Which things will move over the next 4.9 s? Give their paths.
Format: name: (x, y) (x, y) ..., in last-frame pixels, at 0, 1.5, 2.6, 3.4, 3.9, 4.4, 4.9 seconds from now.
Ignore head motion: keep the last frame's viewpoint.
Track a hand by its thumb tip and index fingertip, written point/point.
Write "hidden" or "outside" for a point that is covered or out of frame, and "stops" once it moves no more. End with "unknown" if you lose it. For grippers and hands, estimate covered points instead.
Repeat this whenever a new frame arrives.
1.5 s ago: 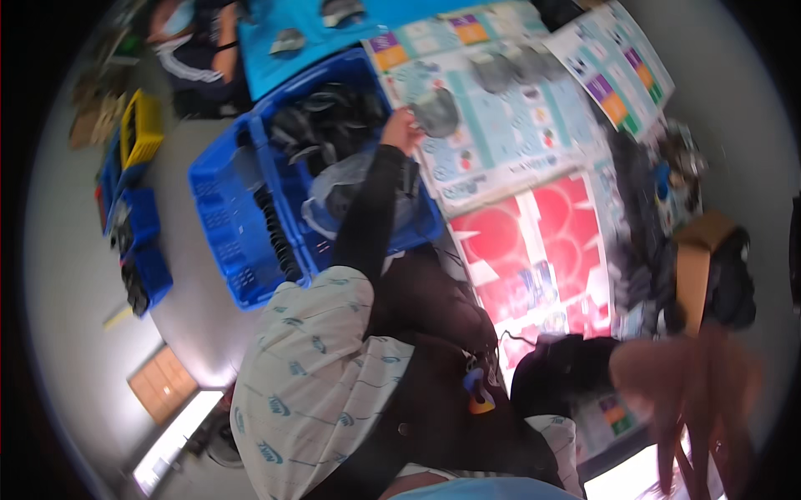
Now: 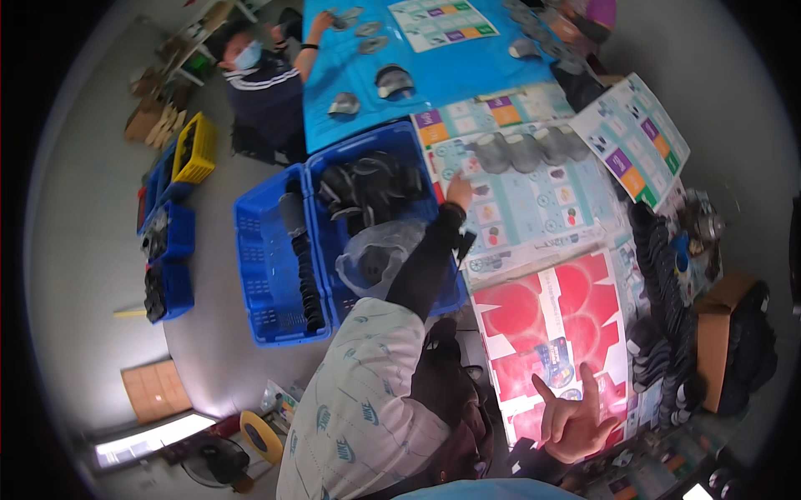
left hand: (469, 181)/(473, 179) (364, 393)/(372, 376) (216, 483)/outside (388, 472)/(399, 460) (379, 445)/(386, 427) (374, 434)/(377, 412) (407, 456)/(376, 438)
right hand: (623, 416)/(584, 362) outside unknown

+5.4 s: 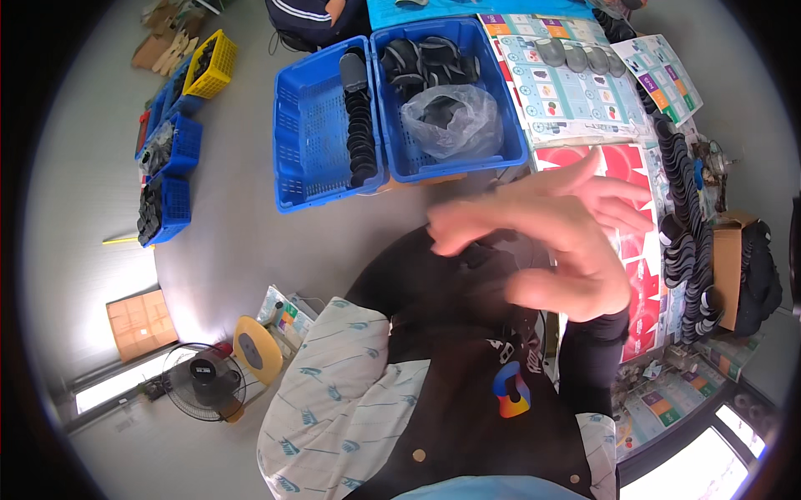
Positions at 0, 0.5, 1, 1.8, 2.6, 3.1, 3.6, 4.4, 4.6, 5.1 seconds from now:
left hand: (600, 140)/(657, 210) (444, 109)/(514, 119) (452, 101)/(511, 113) (451, 103)/(488, 116) (421, 93)/(456, 105) (435, 127)/(471, 133) (469, 226)/(477, 204) (479, 186)/(547, 189) (507, 224)/(517, 250) (483, 259)/(488, 173)
right hand: (529, 289)/(473, 243) (451, 226)/(423, 169) (512, 168)/(541, 86) unknown

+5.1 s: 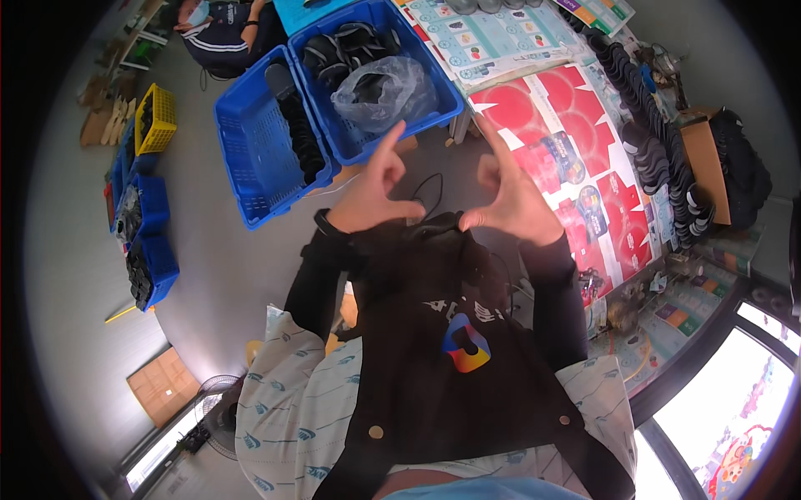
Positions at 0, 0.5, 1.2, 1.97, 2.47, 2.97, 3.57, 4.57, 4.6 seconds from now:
left hand: (423, 207)/(403, 127) (355, 141)/(381, 153) (505, 190)/(516, 201) (483, 201)/(492, 205) (223, 121)/(223, 28) (81, 141)/(77, 131) (132, 295)/(124, 269) (190, 201)/(219, 183) (215, 208)/(248, 191)
right hand: (458, 227)/(483, 122) (468, 221)/(491, 216) (678, 431)/(623, 456) (739, 275)/(734, 184) (694, 371)/(727, 350) unknown

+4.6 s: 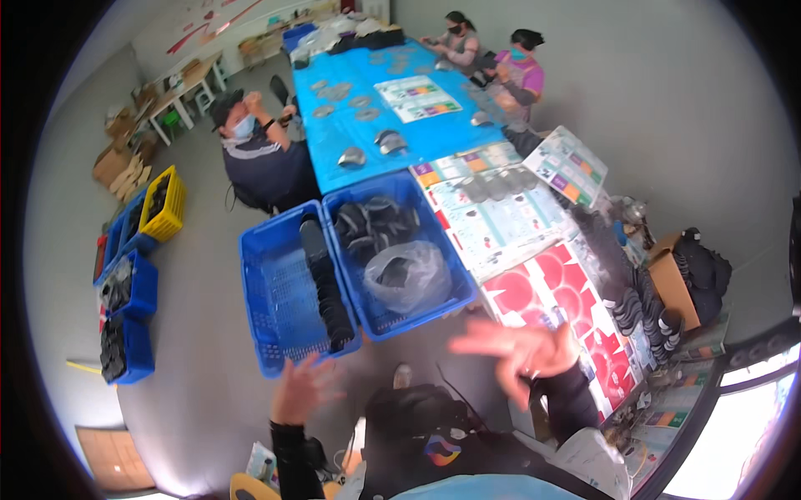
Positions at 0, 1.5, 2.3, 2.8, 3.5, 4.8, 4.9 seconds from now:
left hand: (284, 363)/(319, 357) (327, 271)/(278, 247) (508, 280)/(527, 277) (402, 334)/(416, 325) (370, 353)/(407, 331) (350, 193)/(446, 198) (381, 213)/(465, 236)
right hand: (577, 309)/(469, 325) (466, 220)/(443, 175) (461, 215)/(461, 227) (475, 338)/(459, 368) (561, 370)/(504, 366) (632, 271)/(551, 257) (556, 288)/(513, 270)

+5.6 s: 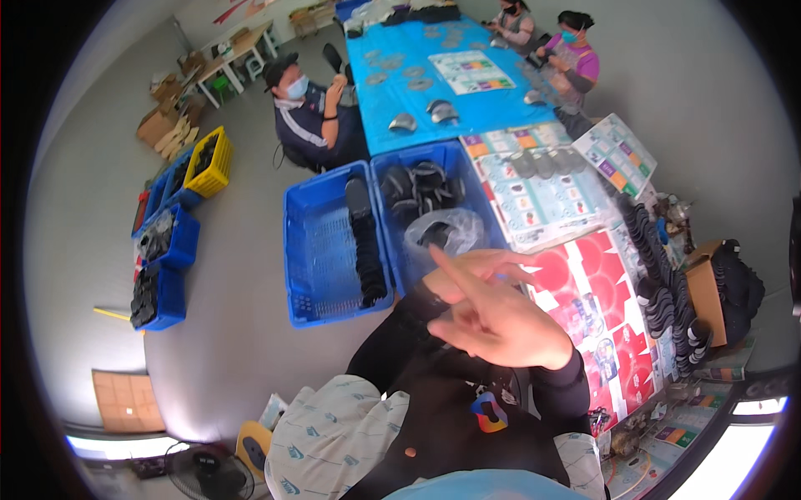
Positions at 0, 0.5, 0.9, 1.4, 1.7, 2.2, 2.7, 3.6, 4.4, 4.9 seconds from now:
black shoe pieces with white patch: hidden hidden hidden hidden hidden hidden hidden hidden (576, 299) (506, 331)
left hand: (476, 278)/(519, 253) (315, 286)/(361, 266) (459, 265)/(492, 262) (351, 370)/(363, 333) (335, 274)/(345, 246) (444, 287)/(454, 294) (609, 382)/(624, 391) (470, 252)/(480, 263) (571, 300)/(565, 293) (512, 324)/(503, 322)
right hand: (448, 328)/(441, 254) (584, 268)/(507, 293) (709, 315)/(731, 327) (645, 391)/(629, 404) (495, 206)/(484, 185) (604, 264)/(603, 257) (507, 284)/(504, 285) (653, 283)/(654, 286) (572, 311)/(581, 311) (568, 417)/(581, 422)

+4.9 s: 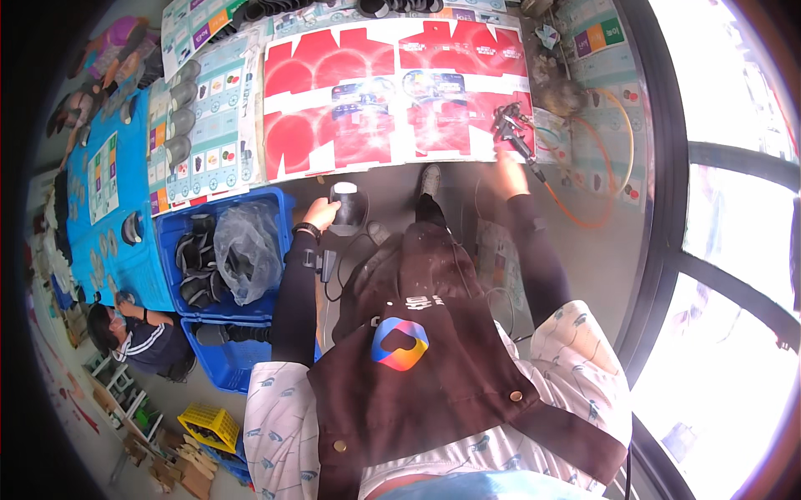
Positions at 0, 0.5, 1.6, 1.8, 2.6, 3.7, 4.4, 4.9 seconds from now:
black shoe pieces with white patch: (347, 207) (430, 121) (453, 106) (455, 105) (454, 106) (457, 106) (442, 105) (438, 105)
spray gun with hose: (508, 125) (503, 119) (492, 79) (492, 89) (497, 91) (506, 91) (488, 84) (486, 82)
left hand: (340, 202)/(336, 207) (422, 122)/(414, 123) (435, 101)/(434, 101) (439, 100)/(439, 100) (439, 99)/(437, 99) (451, 100)/(439, 99) (425, 100)/(418, 96) (414, 98)/(412, 95)
right hand: (480, 165)/(496, 148) (509, 147)/(513, 129) (495, 88)/(491, 97) (494, 97)/(490, 104) (497, 99)/(493, 109) (510, 103)/(508, 105) (488, 95)/(478, 98) (485, 94)/(476, 95)

